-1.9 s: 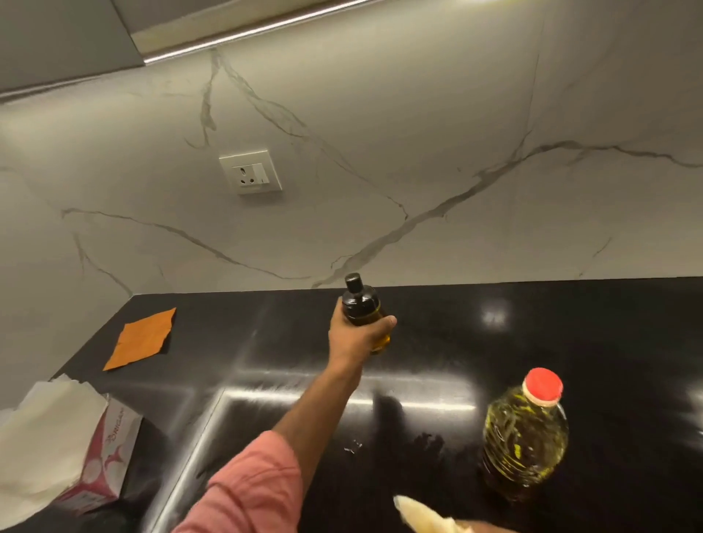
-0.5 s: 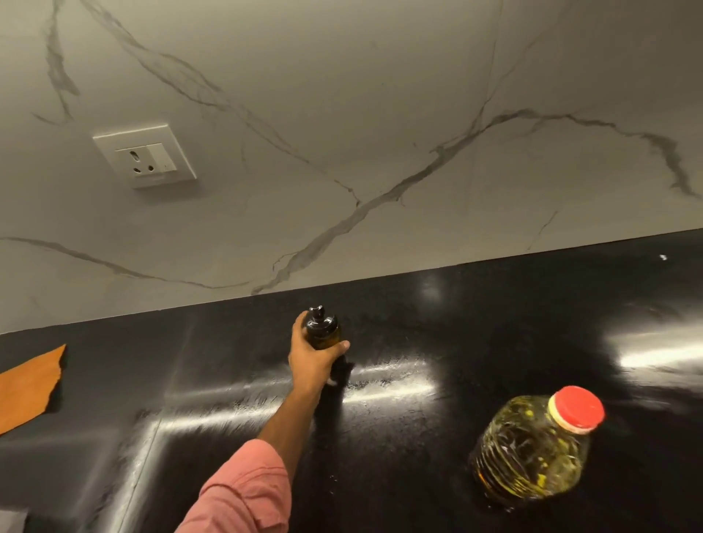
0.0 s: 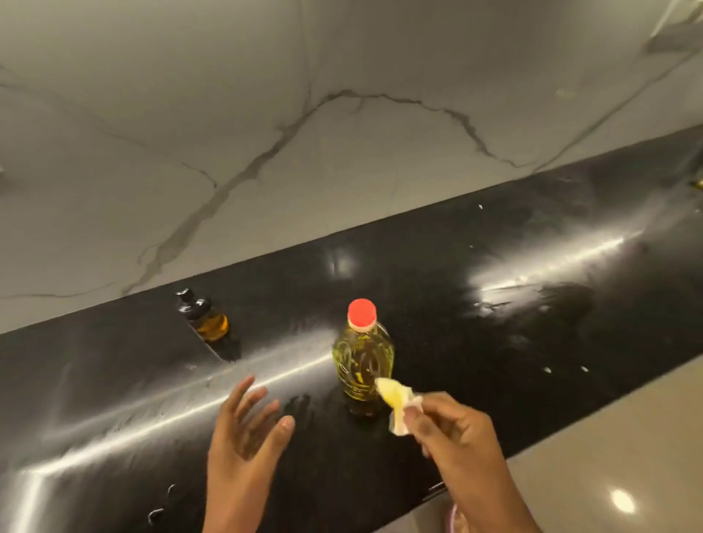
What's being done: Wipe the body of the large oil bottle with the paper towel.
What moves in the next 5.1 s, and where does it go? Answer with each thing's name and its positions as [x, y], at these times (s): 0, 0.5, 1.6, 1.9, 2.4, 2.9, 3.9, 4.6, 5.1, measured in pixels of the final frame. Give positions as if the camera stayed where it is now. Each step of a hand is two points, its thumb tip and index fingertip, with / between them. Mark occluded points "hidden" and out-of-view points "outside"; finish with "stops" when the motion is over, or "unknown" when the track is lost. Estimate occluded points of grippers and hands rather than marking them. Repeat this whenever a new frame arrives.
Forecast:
large oil bottle with red cap: [364, 359] [369, 374] [325, 372] [327, 374] [348, 413] [313, 422] [244, 345] [295, 341] [294, 329]
folded paper towel: [399, 403] [399, 347] [335, 348] [369, 371] [343, 336] [378, 381] [308, 370] [241, 210] [215, 343]
left hand: [288, 424]/[261, 379] [402, 305]/[378, 278] [315, 311]/[337, 332] [295, 305]/[325, 330] [316, 303]/[360, 306] [154, 281]/[258, 315] [249, 353]/[261, 325] [338, 421]/[269, 304] [335, 374]/[269, 290]
right hand: [400, 417]/[390, 414] [407, 345]/[403, 326] [340, 354]/[331, 340] [377, 376]/[363, 368] [346, 334]/[319, 349] [383, 384]/[363, 398] [323, 406]/[303, 377] [248, 225]/[229, 204] [227, 386]/[204, 349]

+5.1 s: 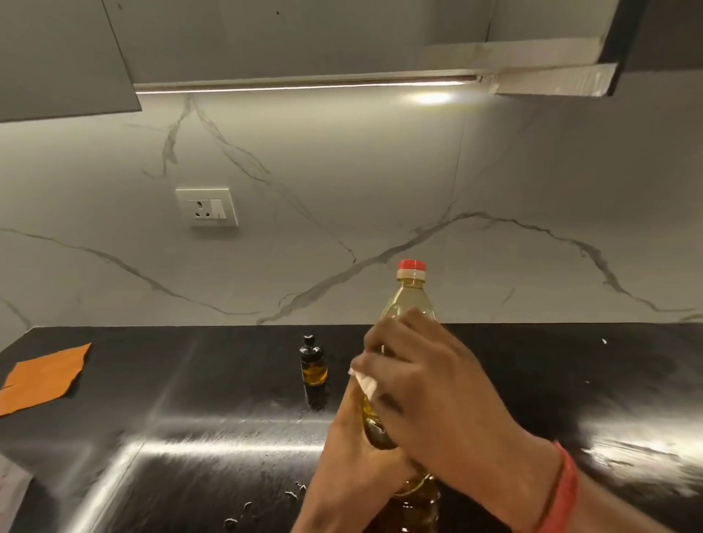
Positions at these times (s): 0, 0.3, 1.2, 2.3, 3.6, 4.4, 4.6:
large oil bottle with red cap: [402, 396] [396, 403] [375, 373] [369, 375] [327, 319] [326, 304] [362, 317]
folded paper towel: [365, 381] [373, 341] [366, 342] [395, 316] [391, 346] [406, 439] [390, 463]
left hand: [442, 442]/[407, 356] [431, 438]/[396, 347] [409, 392]/[360, 315] [405, 395]/[359, 322] [366, 327]/[324, 278] [372, 324]/[297, 267] [413, 347]/[335, 275]
right hand: [363, 416]/[358, 382] [375, 351]/[373, 339] [368, 355]/[359, 334] [389, 321]/[389, 305] [388, 354]/[389, 333] [390, 430]/[391, 404] [378, 441]/[379, 406]

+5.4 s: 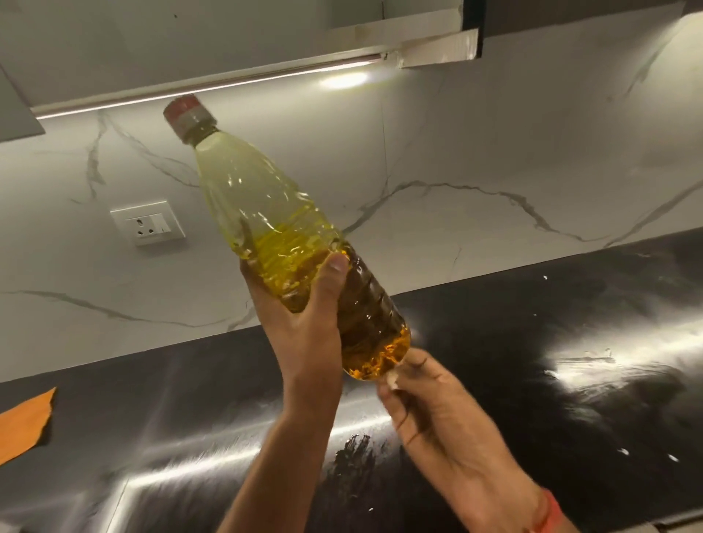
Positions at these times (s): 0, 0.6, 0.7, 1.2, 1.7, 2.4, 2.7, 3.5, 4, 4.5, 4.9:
large oil bottle with red cap: [298, 251] [312, 256] [311, 245] [303, 233] [335, 276] [359, 260] [356, 261] [368, 276] [373, 295] [365, 298] [293, 353]
folded paper towel: [392, 380] [377, 390] [375, 391] [374, 333] [374, 275] [417, 297] [404, 283] [334, 316] [353, 252] [359, 243] [394, 385]
left hand: [342, 258]/[265, 225] [364, 270]/[283, 231] [364, 267]/[279, 224] [350, 252]/[270, 214] [369, 272]/[308, 237] [362, 280]/[360, 263] [371, 302]/[385, 293] [348, 306]/[378, 305] [403, 362]/[339, 275] [397, 361]/[331, 277] [341, 395]/[291, 346]
right hand: [381, 382]/[378, 351] [386, 364]/[388, 341] [372, 388]/[376, 362] [375, 358]/[374, 331] [386, 278]/[377, 266] [362, 359]/[385, 270] [376, 321]/[403, 254] [348, 343]/[329, 326] [362, 265]/[357, 250] [365, 253]/[359, 242] [391, 394]/[387, 389]

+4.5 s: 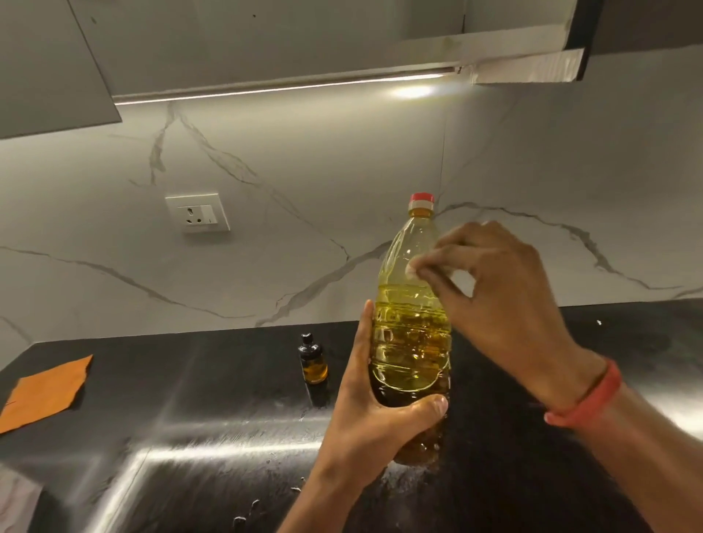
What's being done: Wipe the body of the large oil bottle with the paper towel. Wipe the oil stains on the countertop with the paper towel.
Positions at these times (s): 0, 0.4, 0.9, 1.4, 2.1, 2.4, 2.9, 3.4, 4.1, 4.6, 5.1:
large oil bottle with red cap: [412, 330] [326, 374] [241, 381] [251, 363] [253, 351] stops
folded paper towel: [414, 269] [433, 432] [441, 531] outside [453, 482] [419, 487] [397, 450] [380, 457] [306, 510] [274, 504] outside
left hand: [440, 406]/[378, 301] [371, 429]/[324, 365] [271, 394]/[237, 368] [279, 375]/[249, 358] [228, 470]/[194, 429] outside/[207, 505] outside/[241, 499] outside/[235, 511] outside outside outside
right hand: [419, 282]/[414, 269] [428, 441]/[424, 435] outside outside [460, 494]/[451, 491] [427, 500]/[417, 499] [403, 456]/[396, 453] [391, 462]/[382, 463] [322, 519]/[309, 520] [289, 513]/[279, 513] outside

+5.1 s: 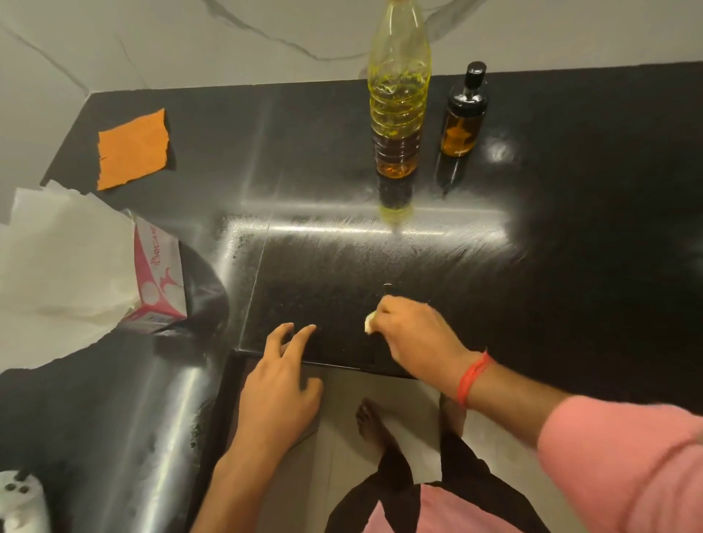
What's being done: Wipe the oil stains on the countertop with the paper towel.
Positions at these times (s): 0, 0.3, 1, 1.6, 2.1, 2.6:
folded paper towel: [370, 323] [415, 240] [406, 311] [447, 269] [409, 304] [443, 299]
left hand: [310, 380]/[310, 321] [295, 370]/[303, 321] [293, 363]/[300, 316] [311, 406]/[301, 349] [347, 449]/[337, 404] outside
right hand: [394, 336]/[372, 334] [431, 248]/[417, 246] [427, 319]/[404, 320] [463, 272]/[447, 276] [425, 308]/[407, 311] [458, 305]/[445, 306]

